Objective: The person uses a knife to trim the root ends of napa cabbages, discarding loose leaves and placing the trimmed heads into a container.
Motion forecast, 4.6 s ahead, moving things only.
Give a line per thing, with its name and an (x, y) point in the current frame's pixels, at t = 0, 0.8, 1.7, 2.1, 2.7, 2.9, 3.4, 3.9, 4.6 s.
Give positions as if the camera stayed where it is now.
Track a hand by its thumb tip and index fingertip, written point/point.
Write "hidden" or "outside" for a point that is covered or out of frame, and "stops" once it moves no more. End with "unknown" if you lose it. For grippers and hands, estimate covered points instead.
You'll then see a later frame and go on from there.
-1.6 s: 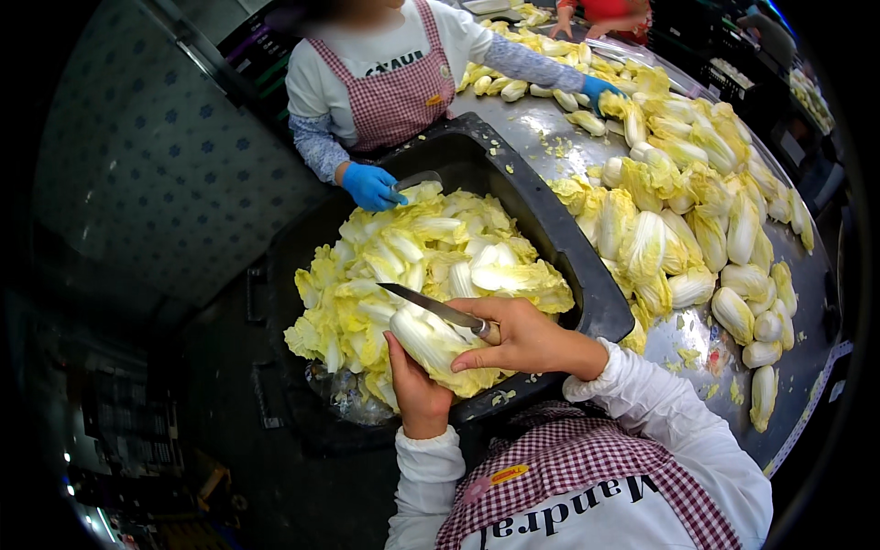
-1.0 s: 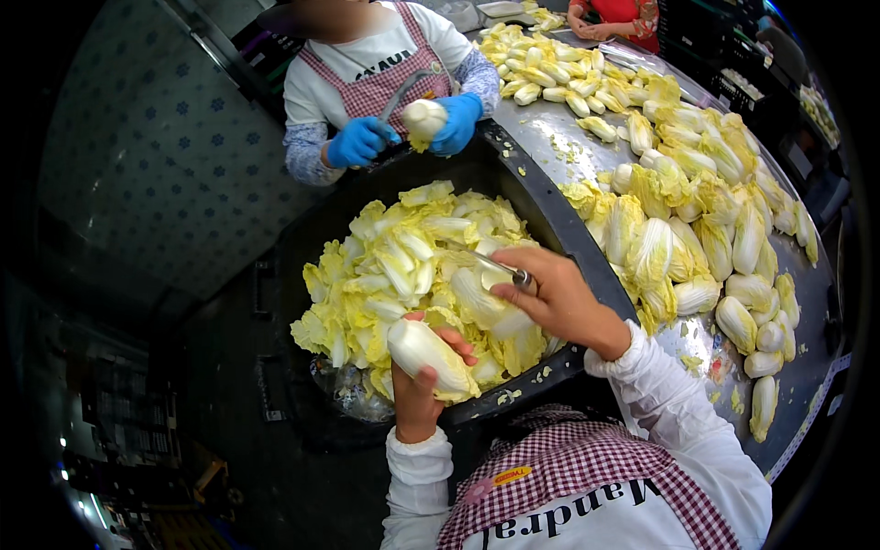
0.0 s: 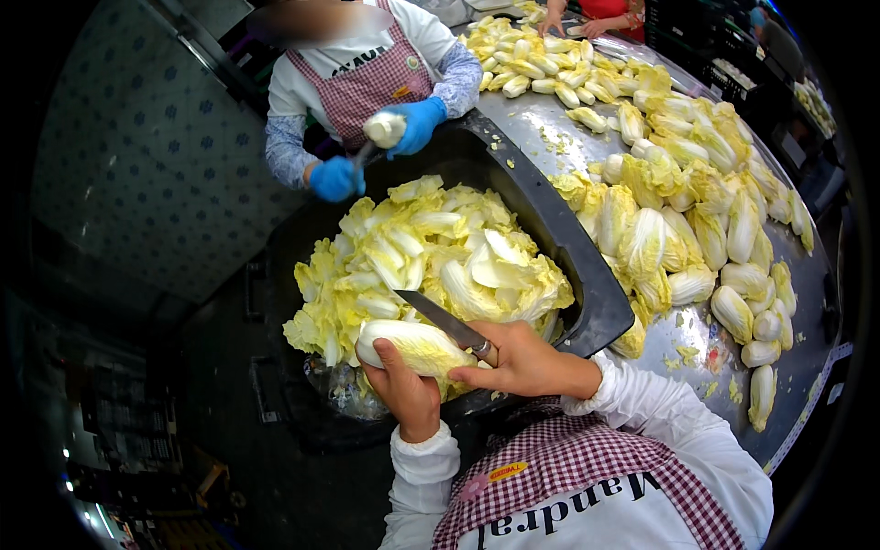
knife with wooden handle: (451, 324) (491, 332) (516, 242) (440, 319) (458, 262) (457, 269) (452, 311) (438, 364) (472, 308)
slender napa cabbage: (415, 348) (428, 343) (441, 362) (439, 356) (473, 362) (455, 353) (428, 355) (430, 355) (423, 380)
narrow cabbage leaf: hidden hidden hidden hidden (454, 293) (456, 288) (517, 345) (494, 359) hidden
left hand: (369, 346)/(378, 320) (368, 336)/(397, 309) (401, 338)/(443, 322) (392, 335)/(428, 311) (420, 343)/(452, 310) (409, 340)/(451, 304) (461, 361)/(443, 338) (465, 366)/(447, 340) (430, 381)/(425, 344)
right hand: (460, 377)/(452, 334) (468, 348)/(469, 331) (507, 249)/(514, 238) (456, 369)/(445, 321) (467, 308)/(462, 290) (481, 305)/(468, 280) (512, 338)/(483, 292) (495, 354)/(494, 332) (526, 329)/(520, 293)

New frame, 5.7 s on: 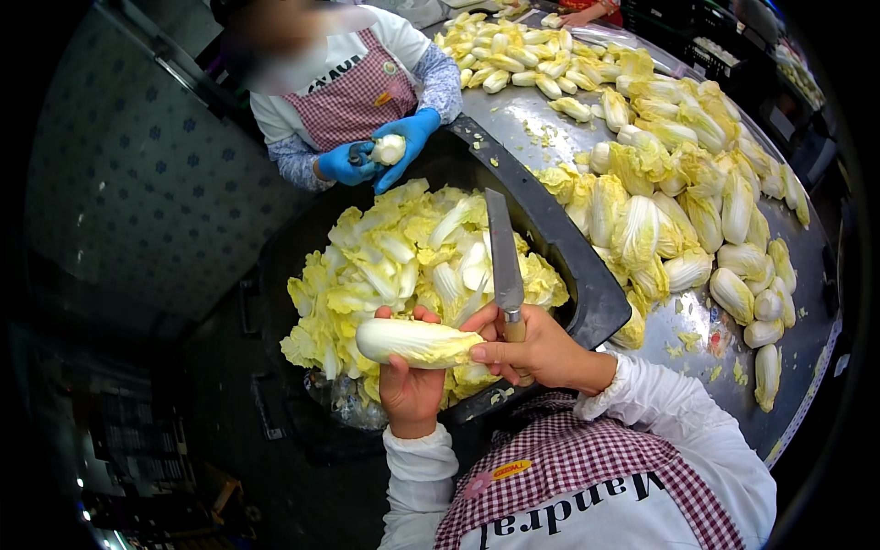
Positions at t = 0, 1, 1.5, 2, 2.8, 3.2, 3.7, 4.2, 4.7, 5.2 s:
knife with wooden handle: (506, 268) (760, 360) (756, 363) (749, 363) (780, 379) (659, 290) (444, 381) (420, 385) (486, 280) (440, 341)
slender napa cabbage: (418, 342) (576, 132) hidden hidden hidden hidden hidden hidden hidden hidden
plump napa cabbage: (767, 375) (767, 375) (767, 375) (767, 375) (756, 371) (618, 306) (452, 356) (428, 367) (417, 388) (436, 374)
left hand: (390, 361)/(385, 311) (576, 114)/(582, 120) (591, 129)/(589, 132) (613, 159)/(607, 152) (656, 393)/(698, 365) (637, 347)/(612, 266) (501, 376)/(448, 333) (469, 379)/(429, 352) (457, 402)/(410, 360) (475, 393)/(417, 345)
right hand: (474, 353)/(465, 337) (730, 359)/(730, 361) (731, 358)/(731, 360) (731, 360)/(729, 358) (751, 381)/(752, 378) (634, 360)/(617, 329) (521, 358)/(515, 343) (492, 352)/(476, 335) (536, 280)/(536, 273) (469, 379)/(450, 333)

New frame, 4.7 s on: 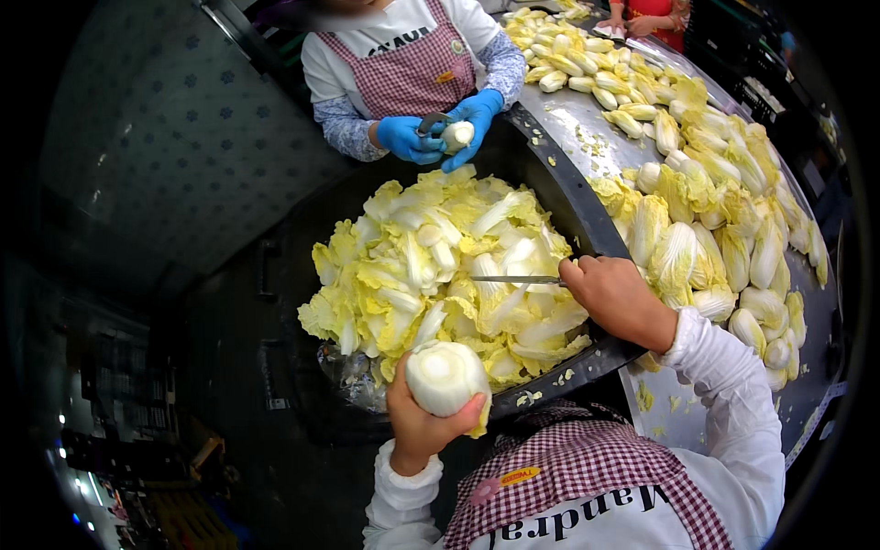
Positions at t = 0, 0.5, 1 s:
knife with wooden handle: (525, 279) (476, 336) (463, 323)
plump napa cabbage: (447, 381) (468, 369) (461, 361)
left hand: (485, 400)/(442, 351) (503, 392)/(448, 336) (453, 372)/(432, 321)
right hand: (574, 288)/(576, 280) (501, 378)/(487, 329) (484, 365)/(474, 322)

